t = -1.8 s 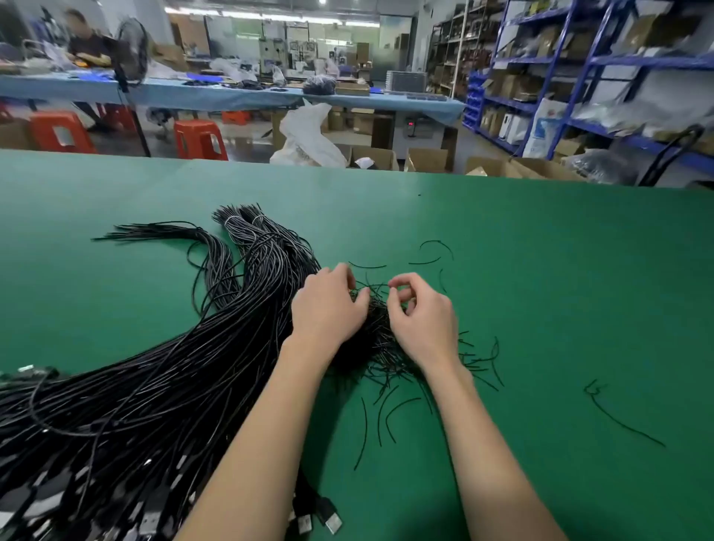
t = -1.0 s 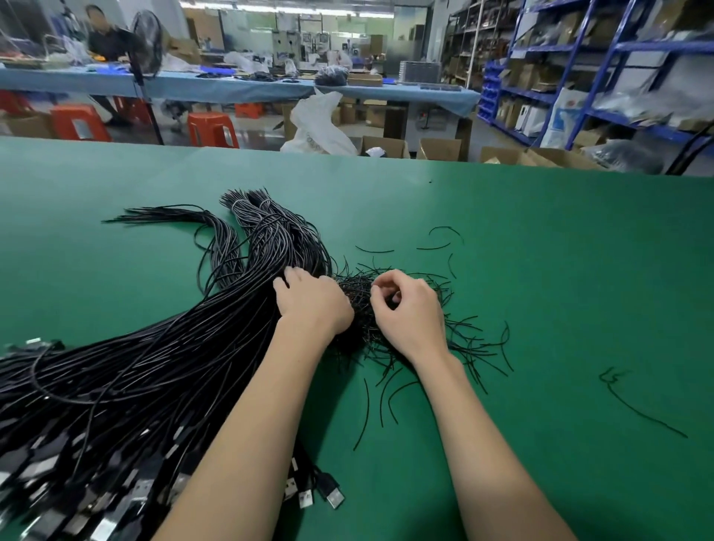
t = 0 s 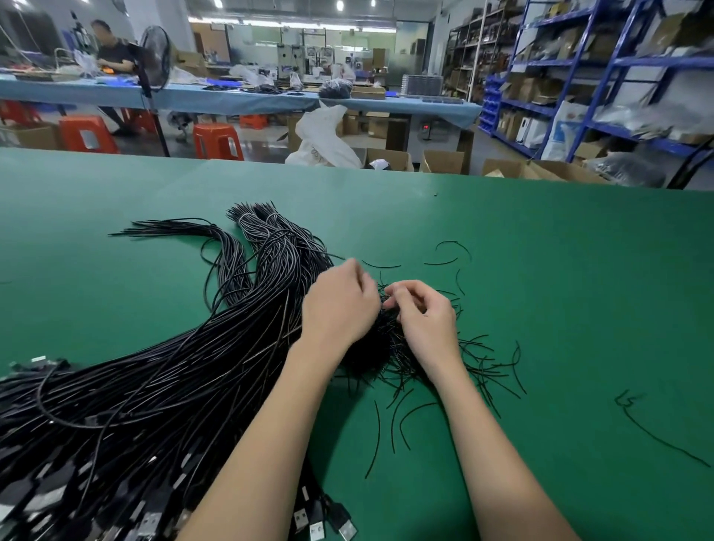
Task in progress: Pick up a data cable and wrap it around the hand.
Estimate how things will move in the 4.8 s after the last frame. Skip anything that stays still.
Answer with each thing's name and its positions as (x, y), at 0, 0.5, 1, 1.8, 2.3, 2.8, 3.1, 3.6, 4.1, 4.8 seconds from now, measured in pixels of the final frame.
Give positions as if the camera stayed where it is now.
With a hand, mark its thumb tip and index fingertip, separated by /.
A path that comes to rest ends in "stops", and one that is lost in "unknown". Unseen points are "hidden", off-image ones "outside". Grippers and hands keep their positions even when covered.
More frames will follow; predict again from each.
black USB data cable: hidden (449, 268) (468, 327) (416, 276) (427, 246) (402, 299) (383, 312) (418, 309) (405, 292) (385, 338)
left hand: (364, 268)/(361, 281) (428, 322)/(412, 320) (391, 298)/(392, 295) (373, 248)/(361, 267) (340, 241)/(346, 270) (350, 236)/(402, 243) (359, 226)/(428, 240) (435, 313)/(417, 334) (412, 276)/(435, 277) (428, 318)/(442, 370)
right hand: (398, 286)/(386, 294) (453, 281)/(451, 279) (486, 307)/(486, 311) (416, 284)/(406, 283) (431, 268)/(422, 264) (413, 311)/(402, 314) (393, 334)/(396, 349) (420, 284)/(412, 296) (410, 294)/(398, 299) (421, 327)/(443, 340)

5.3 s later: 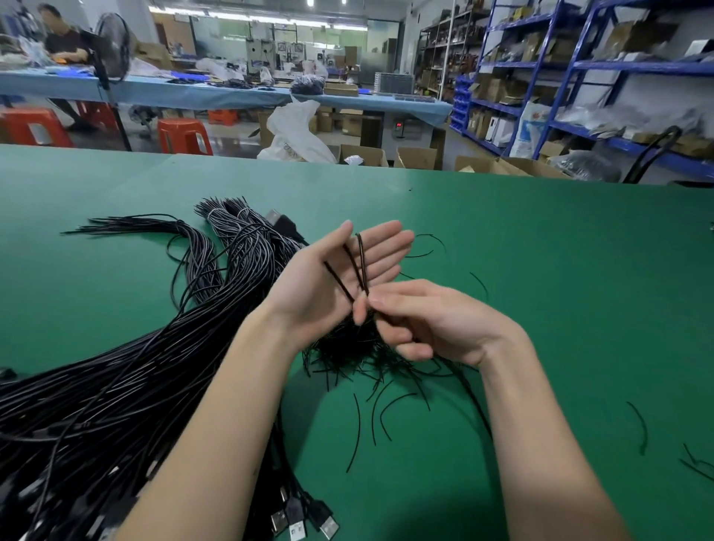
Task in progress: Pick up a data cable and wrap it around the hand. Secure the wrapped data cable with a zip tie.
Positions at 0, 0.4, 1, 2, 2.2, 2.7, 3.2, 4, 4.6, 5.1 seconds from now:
black USB data cable: (359, 273) (367, 327) (364, 287) (403, 310) (411, 308) (404, 311) (401, 318) (407, 296) (397, 280) (390, 288)
left hand: (356, 225)/(403, 231) (401, 299)/(409, 348) (377, 249)/(405, 257) (426, 301)/(414, 333) (415, 297)/(400, 326) (400, 285)/(396, 306) (401, 294)/(399, 320) (405, 298)/(403, 320) (387, 285)/(387, 277) (392, 280)/(407, 296)
right hand: (365, 298)/(362, 325) (389, 312)/(406, 333) (371, 281)/(379, 288) (384, 268)/(398, 295) (390, 267)/(405, 295) (399, 294)/(400, 295) (401, 306)/(396, 294) (402, 279)/(405, 288) (380, 259)/(383, 270) (389, 259)/(382, 269)

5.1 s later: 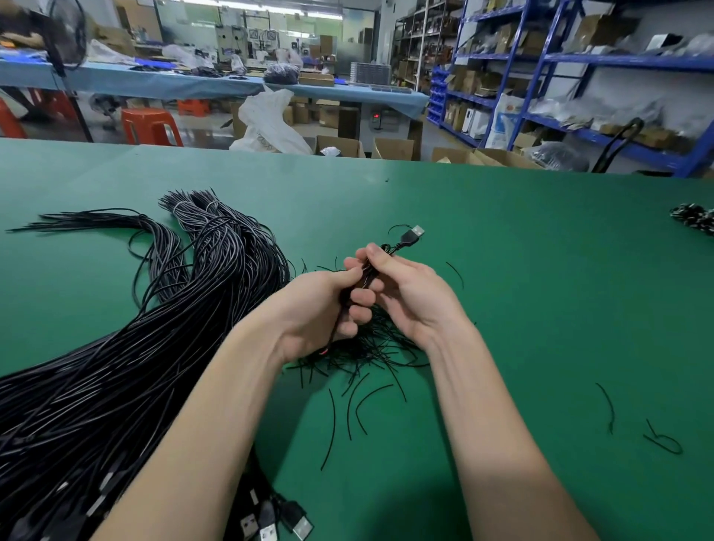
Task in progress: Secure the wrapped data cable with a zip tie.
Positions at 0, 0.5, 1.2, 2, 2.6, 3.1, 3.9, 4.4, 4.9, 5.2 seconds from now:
black USB data cable: (364, 280) (366, 277) (366, 277) (317, 246) (322, 255) (340, 251) (357, 258) (362, 269) (389, 270) (383, 254)
thin black twist tie: hidden hidden hidden hidden (376, 330) (349, 261) (347, 255) (364, 270) (382, 261) (373, 243)
left hand: (366, 271)/(381, 287) (372, 277)/(374, 283) (367, 280)/(376, 285) (310, 250)/(326, 265) (318, 260)/(331, 274) (336, 253)/(348, 274) (342, 248)/(346, 279) (359, 256)/(362, 283) (384, 261)/(378, 296) (373, 246)/(360, 276)
right hand: (362, 250)/(355, 260) (365, 249)/(342, 256) (368, 252)/(351, 261) (362, 325)/(369, 320) (373, 326)/(379, 330) (354, 260)/(359, 263) (356, 271)/(357, 274) (373, 279)/(369, 279) (394, 277)/(384, 273) (388, 267)/(375, 254)

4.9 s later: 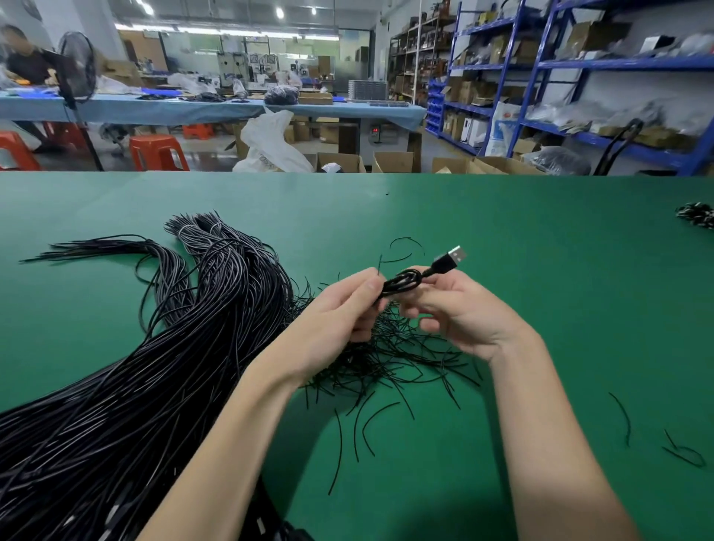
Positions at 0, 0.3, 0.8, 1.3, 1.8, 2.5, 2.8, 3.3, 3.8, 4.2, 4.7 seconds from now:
black USB data cable: (388, 287) (381, 272) (399, 291) (409, 321) (390, 287) (376, 267) (370, 266) (376, 273) (376, 271) (379, 270) (360, 262)
thin black twist tie: (380, 279) (371, 261) (391, 278) (414, 312) (388, 278) (371, 281) (366, 282) (372, 278) (371, 282) (378, 285) (371, 276)
left hand: (383, 278)/(378, 314) (371, 264)/(359, 294) (387, 282)/(373, 310) (412, 314)/(397, 330) (387, 284)/(384, 288) (358, 272)/(363, 250) (351, 270)/(356, 248) (370, 280)/(375, 263) (366, 283)/(373, 272) (375, 277)/(377, 278) (358, 266)/(369, 263)
right hand: (393, 294)/(384, 290) (387, 284)/(374, 272) (403, 292)/(395, 282) (406, 314)/(406, 309) (386, 259)/(386, 275) (367, 273)/(371, 290) (360, 276)/(371, 289) (367, 282)/(368, 286) (371, 282)/(377, 290) (377, 288)/(384, 292) (379, 271)/(372, 286)

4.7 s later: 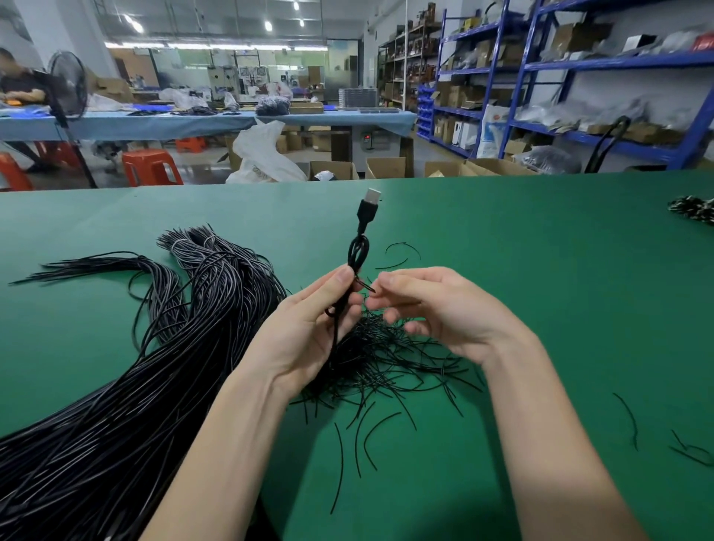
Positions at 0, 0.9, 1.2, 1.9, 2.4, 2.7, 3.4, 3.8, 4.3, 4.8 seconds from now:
black USB data cable: (353, 271) (359, 270) (366, 272) (349, 255) (337, 254) (342, 262) (330, 272) (343, 283) (341, 281) (337, 285)
thin black twist tie: (365, 284) (369, 282) (375, 286) (355, 263) (350, 266) (352, 272) (344, 280) (358, 289) (355, 286) (342, 276)
left hand: (351, 275)/(362, 271) (353, 279)/(359, 269) (367, 279)/(369, 266) (348, 267)/(350, 254) (334, 264)/(338, 257) (339, 273)/(345, 262) (334, 276)/(333, 271) (346, 289)/(339, 276) (347, 286)/(338, 271) (339, 282)/(340, 281)
right hand: (373, 279)/(366, 295) (370, 282)/(367, 283) (370, 280)/(369, 299) (351, 266)/(352, 267) (362, 248)/(347, 276) (351, 265)/(349, 281) (350, 274)/(340, 299) (356, 279)/(343, 298) (357, 287)/(347, 293) (352, 279)/(344, 275)

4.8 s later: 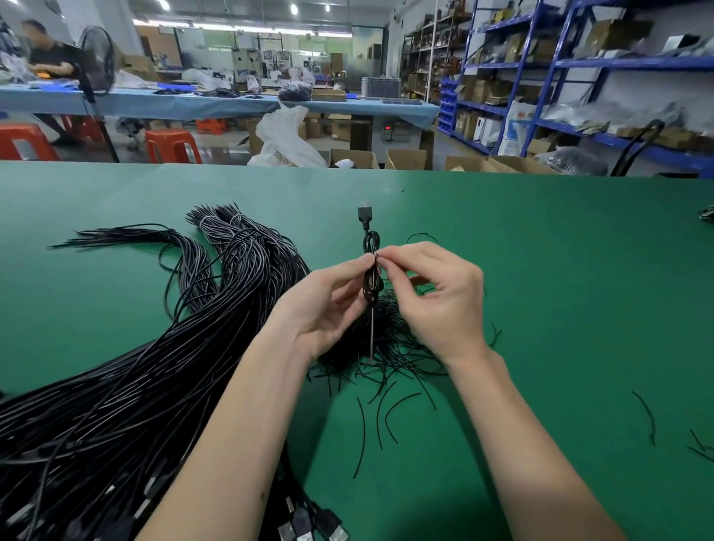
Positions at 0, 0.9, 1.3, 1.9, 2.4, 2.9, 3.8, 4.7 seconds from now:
black USB data cable: (371, 265) (361, 270) (362, 264) (355, 261) (360, 251) (359, 261) (361, 258) (355, 256)
thin black twist tie: (376, 258) (369, 276) (377, 268) (363, 257) (374, 255) (365, 270) (372, 264) (368, 262)
left hand: (374, 263)/(375, 262) (368, 273)/(360, 270) (368, 265)/(362, 263) (360, 260)/(358, 259) (361, 254)/(361, 246) (356, 269)/(362, 256) (360, 260)/(360, 252) (355, 260)/(356, 254)
right hand: (386, 261)/(378, 256) (369, 277)/(373, 282) (377, 262)/(367, 281) (373, 256)/(369, 260) (374, 248)/(370, 270) (364, 274)/(373, 284) (371, 264)/(370, 278) (372, 249)/(366, 275)

